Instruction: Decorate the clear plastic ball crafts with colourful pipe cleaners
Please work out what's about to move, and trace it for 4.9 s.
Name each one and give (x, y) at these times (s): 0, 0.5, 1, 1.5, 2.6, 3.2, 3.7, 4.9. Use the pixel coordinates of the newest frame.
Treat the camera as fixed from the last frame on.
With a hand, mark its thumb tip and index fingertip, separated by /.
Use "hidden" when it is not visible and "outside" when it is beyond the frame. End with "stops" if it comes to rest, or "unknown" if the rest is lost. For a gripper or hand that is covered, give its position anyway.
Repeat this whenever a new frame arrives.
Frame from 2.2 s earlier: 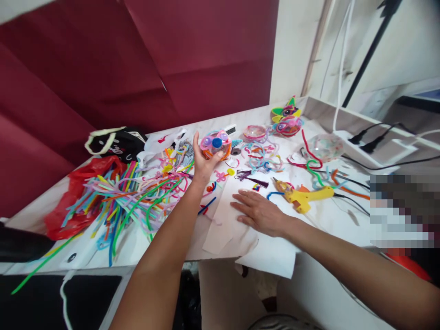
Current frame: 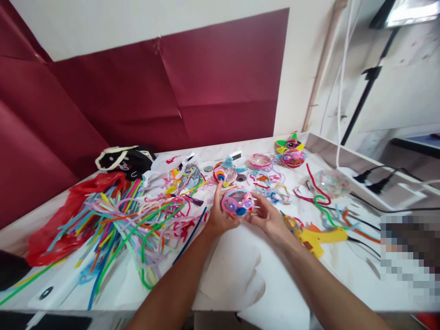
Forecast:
clear ball craft with pink and orange trim and blue nose: (238, 204) (238, 204) (235, 203) (241, 204) (250, 203) stops
left hand: (244, 220)/(221, 180) (243, 220)/(223, 180) (241, 217)/(224, 182) (247, 211)/(235, 186) (255, 209)/(243, 189) (256, 212)/(238, 186) (246, 215)/(229, 183) (207, 216)/(208, 208)
right hand: (245, 217)/(248, 196) (245, 218)/(247, 198) (248, 216)/(252, 194) (276, 237)/(276, 213) (277, 277)/(265, 261) (276, 277)/(265, 261) (276, 279)/(265, 264) (275, 283)/(265, 271)

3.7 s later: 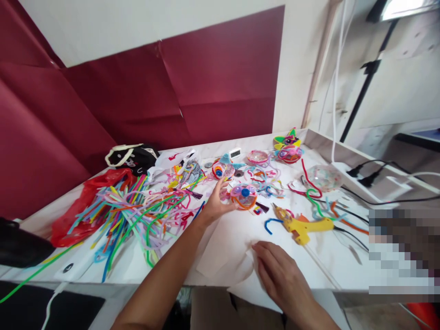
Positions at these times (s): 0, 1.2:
left hand: (239, 206)/(225, 177) (204, 208)/(206, 201)

